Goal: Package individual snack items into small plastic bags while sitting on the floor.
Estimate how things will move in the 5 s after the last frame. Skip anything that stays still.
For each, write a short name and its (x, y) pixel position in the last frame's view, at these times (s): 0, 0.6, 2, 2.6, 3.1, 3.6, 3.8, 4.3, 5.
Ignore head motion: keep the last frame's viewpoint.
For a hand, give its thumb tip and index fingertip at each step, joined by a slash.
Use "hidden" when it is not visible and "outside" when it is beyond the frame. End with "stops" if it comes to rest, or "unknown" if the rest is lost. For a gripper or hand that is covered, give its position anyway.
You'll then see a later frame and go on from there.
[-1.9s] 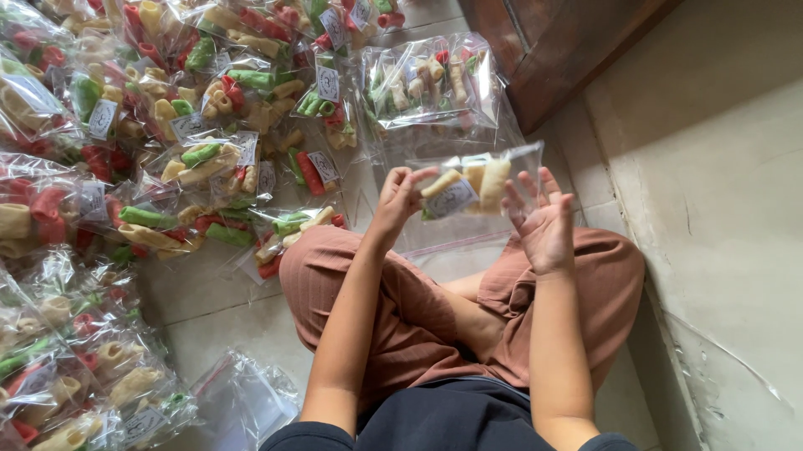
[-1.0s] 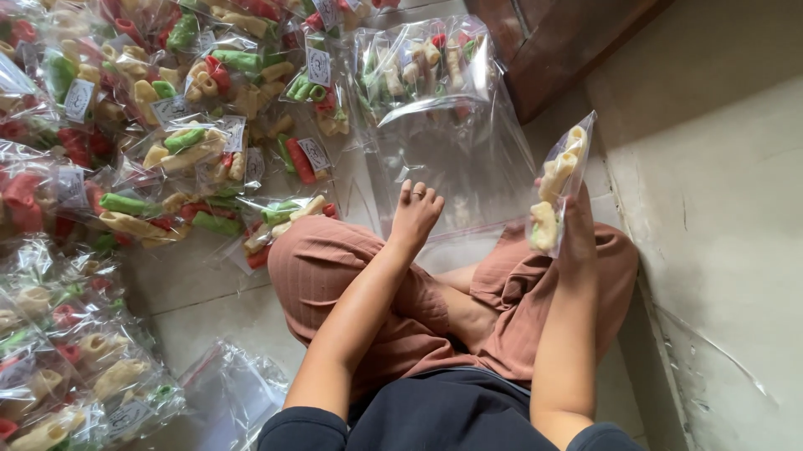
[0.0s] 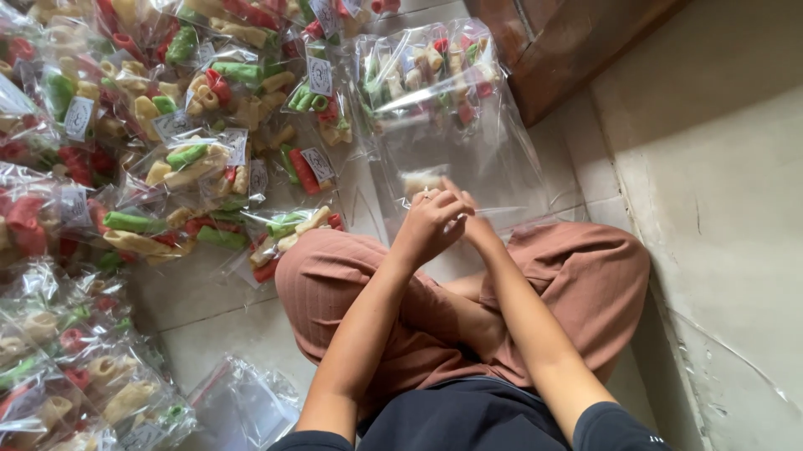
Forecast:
small clear packet of cream-colored snacks: (429, 188) (437, 133) (445, 125) stops
small clear packet of green, red and cream snacks: (142, 234) (142, 234) (133, 233) (157, 221) (187, 189) (197, 135) (347, 130) (423, 168) (415, 177)
left hand: (463, 218)/(465, 216) (475, 212)/(469, 215) (172, 214)/(92, 269) (191, 203)/(127, 233) (226, 195)/(150, 194) (219, 153)/(126, 150) (341, 140)/(295, 118) (414, 170)/(406, 146) (411, 165)/(392, 148)
right hand: (449, 206)/(458, 166) (438, 127)/(438, 135) (453, 217)/(451, 210) (453, 217)/(450, 211) (452, 218)/(450, 211) (456, 221)/(451, 217) (457, 229)/(456, 227) (442, 206)/(458, 169) (444, 203)/(445, 181)

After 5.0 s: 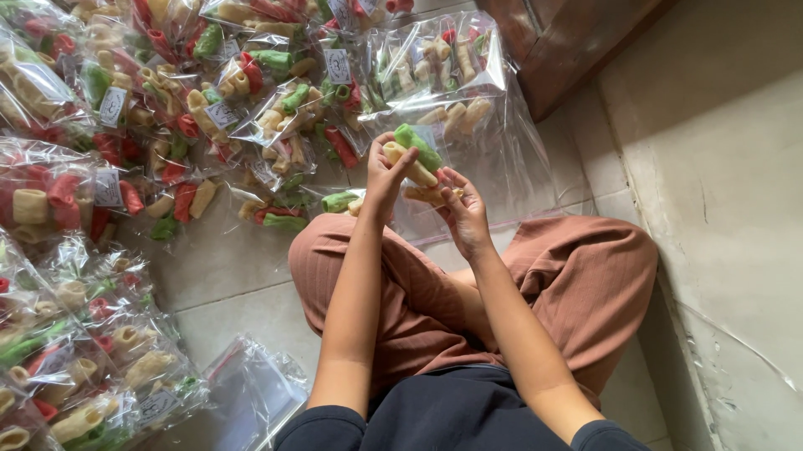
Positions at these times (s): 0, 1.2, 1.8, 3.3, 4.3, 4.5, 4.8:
small clear packet of green, red and cream snacks: (418, 163) (430, 163) (436, 167) (465, 175) (446, 181) (458, 156) (440, 168)
left hand: (413, 150)/(397, 136) (436, 169)/(420, 153) (440, 175)/(426, 155) (418, 153)/(409, 131) (403, 139)/(408, 134) (420, 161)/(412, 132) (426, 162)/(417, 138)
right hand: (445, 189)/(447, 169) (453, 187)/(457, 168) (466, 186)/(463, 169) (493, 190)/(504, 165) (502, 181)/(488, 167) (528, 174)/(504, 148) (462, 196)/(474, 164)

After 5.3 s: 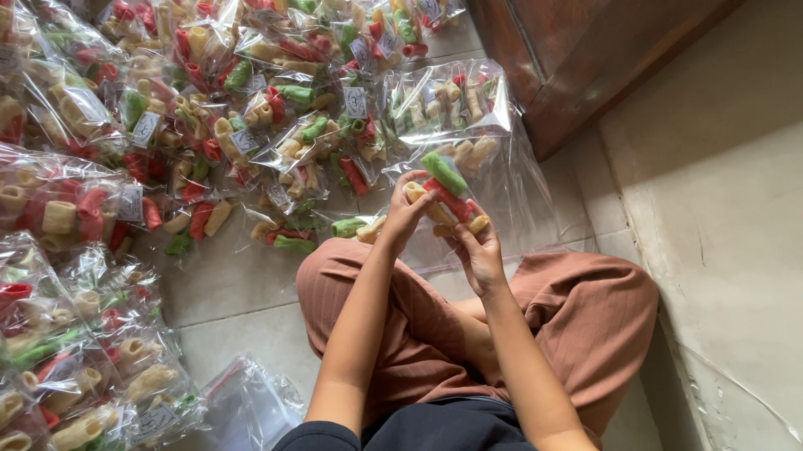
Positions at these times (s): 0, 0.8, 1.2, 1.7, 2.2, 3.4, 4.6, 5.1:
small clear packet of green, red and cream snacks: (445, 194) (450, 193) (449, 191) (426, 182) (463, 177) (448, 202) (451, 212) (460, 207)
left hand: (437, 192)/(424, 174) (443, 190)/(429, 170) (440, 192)/(429, 174) (415, 176)/(399, 170) (425, 182)/(421, 163) (437, 190)/(433, 173) (430, 183)/(431, 171) (451, 203)/(445, 191)
right hand: (458, 226)/(470, 201) (461, 224)/(474, 202) (448, 235)/(461, 213) (461, 236)/(500, 197) (474, 224)/(489, 195) (468, 228)/(479, 199) (469, 230)/(480, 205) (488, 227)/(489, 199)

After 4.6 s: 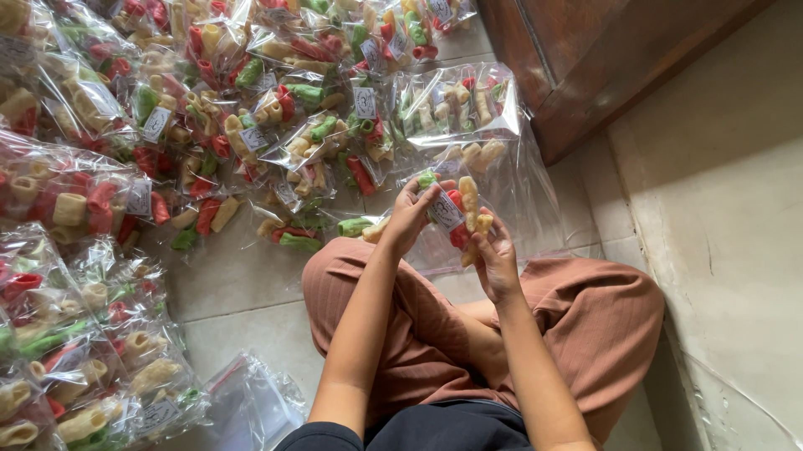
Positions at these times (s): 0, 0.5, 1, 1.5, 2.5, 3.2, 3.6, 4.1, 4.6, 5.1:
small clear packet of green, red and cream snacks: (457, 215) (466, 211) (467, 210) (472, 207) (474, 209) (481, 215) (535, 206) (570, 216) (562, 216) (560, 218)
left hand: (437, 186)/(438, 174) (458, 207)/(452, 194) (461, 206)/(456, 195) (455, 201)/(450, 189) (457, 205)/(454, 195) (467, 212)/(464, 201) (475, 271)/(483, 225) (477, 247)/(465, 236) (455, 236)/(460, 234) (458, 227)/(458, 229)
right hand: (475, 234)/(486, 209) (494, 231)/(496, 203) (489, 229)/(499, 203) (493, 230)/(504, 204) (492, 234)/(504, 204) (494, 237)/(513, 201) (543, 233)/(569, 203) (572, 242)/(600, 215) (568, 241)/(593, 214) (568, 243)/(592, 215)

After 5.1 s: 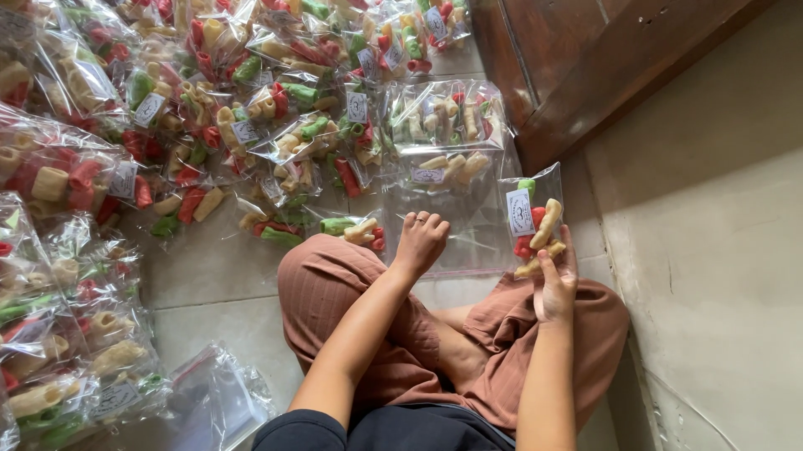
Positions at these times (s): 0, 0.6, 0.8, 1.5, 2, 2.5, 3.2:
small clear packet of green, red and cream snacks: (534, 223) (488, 256) (474, 248) (451, 192) (426, 195) (406, 194) (410, 196)
large clear plastic bag of snack packets: (450, 177) (451, 174) (450, 173) (443, 163) (444, 161) (443, 163) (449, 168)
left hand: (440, 232)/(440, 233) (448, 229)/(448, 225) (452, 230)/(453, 230) (457, 230)/(455, 232) (461, 229)/(464, 228) (462, 227)/(464, 227) (441, 200)/(441, 192)
right hand: (543, 251)/(568, 227) (513, 271)/(517, 244) (483, 261)/(495, 235) (454, 204)/(471, 186) (450, 215)/(468, 193) (433, 227)/(449, 202) (435, 262)/(445, 236)

